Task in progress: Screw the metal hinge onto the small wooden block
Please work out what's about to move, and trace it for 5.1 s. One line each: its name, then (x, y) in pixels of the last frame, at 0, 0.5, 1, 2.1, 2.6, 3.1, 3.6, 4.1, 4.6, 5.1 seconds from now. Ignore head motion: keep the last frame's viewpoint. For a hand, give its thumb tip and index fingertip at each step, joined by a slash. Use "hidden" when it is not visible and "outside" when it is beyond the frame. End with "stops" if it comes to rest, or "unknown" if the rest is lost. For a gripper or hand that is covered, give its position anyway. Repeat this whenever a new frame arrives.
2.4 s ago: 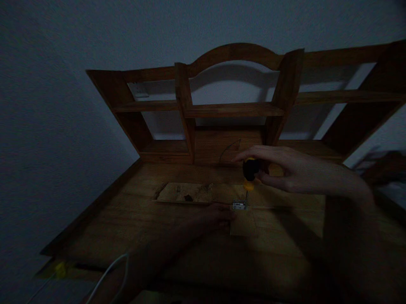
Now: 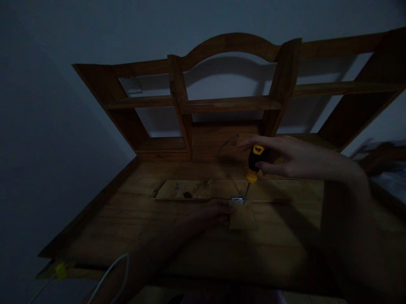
right hand: (257, 166)/(239, 149) (246, 162)/(252, 153) (248, 162)/(242, 158) (242, 160)/(240, 157) (247, 160)/(239, 152) (246, 159)/(234, 139) (242, 157)/(242, 144) (241, 159)/(248, 154) (250, 165)/(235, 145) (240, 165)/(239, 155)

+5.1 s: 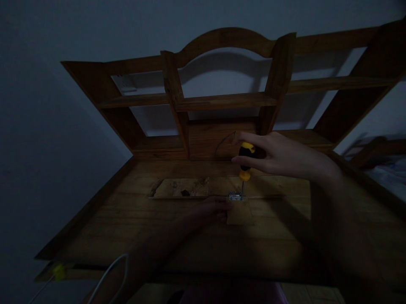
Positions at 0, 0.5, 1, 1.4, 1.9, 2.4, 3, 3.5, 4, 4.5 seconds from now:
right hand: (236, 161)/(235, 152) (246, 163)/(232, 147) (233, 156)/(241, 143) (235, 163)/(227, 151) (242, 158)/(233, 141) (239, 158)/(237, 146) (237, 158)/(245, 150) (240, 155)/(241, 152) (248, 160)/(240, 153) (244, 162)/(241, 156)

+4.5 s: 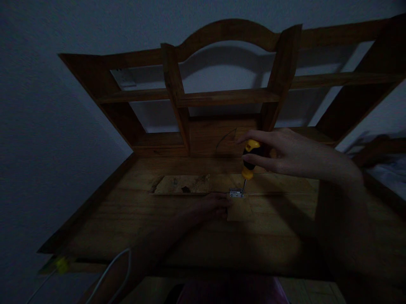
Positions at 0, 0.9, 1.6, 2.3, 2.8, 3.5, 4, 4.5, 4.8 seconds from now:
right hand: (246, 158)/(242, 153) (248, 157)/(240, 144) (244, 154)/(247, 149) (243, 156)/(248, 152) (241, 153)/(242, 151) (242, 150)/(247, 149) (249, 153)/(241, 151) (251, 156)/(244, 149) (241, 152)/(247, 145)

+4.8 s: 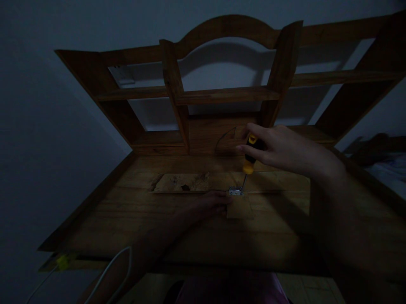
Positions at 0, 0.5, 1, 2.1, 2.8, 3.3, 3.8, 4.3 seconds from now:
right hand: (240, 150)/(246, 143) (243, 152)/(237, 144) (246, 154)/(235, 146) (250, 155)/(241, 148) (241, 150)/(241, 146) (248, 157)/(233, 147) (245, 156)/(237, 145) (241, 155)/(245, 149)

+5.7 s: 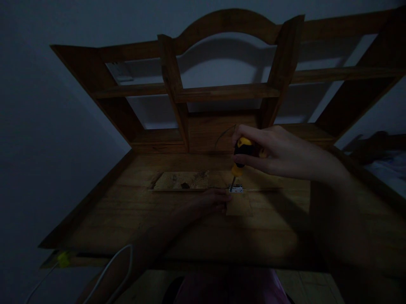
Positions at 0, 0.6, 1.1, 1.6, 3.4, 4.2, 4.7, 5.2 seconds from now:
right hand: (235, 160)/(235, 151) (235, 159)/(235, 151) (234, 158)/(235, 151) (237, 157)/(237, 149) (237, 162)/(224, 151) (226, 155)/(225, 150) (225, 151)/(232, 142) (227, 150)/(233, 141)

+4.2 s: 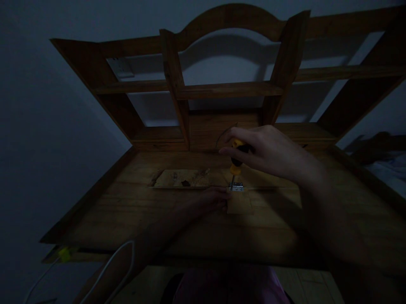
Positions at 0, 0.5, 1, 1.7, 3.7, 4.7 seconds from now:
right hand: (227, 153)/(226, 148) (227, 149)/(234, 140) (229, 148)/(234, 139) (235, 151)/(226, 141) (236, 154)/(224, 143) (237, 158)/(225, 141)

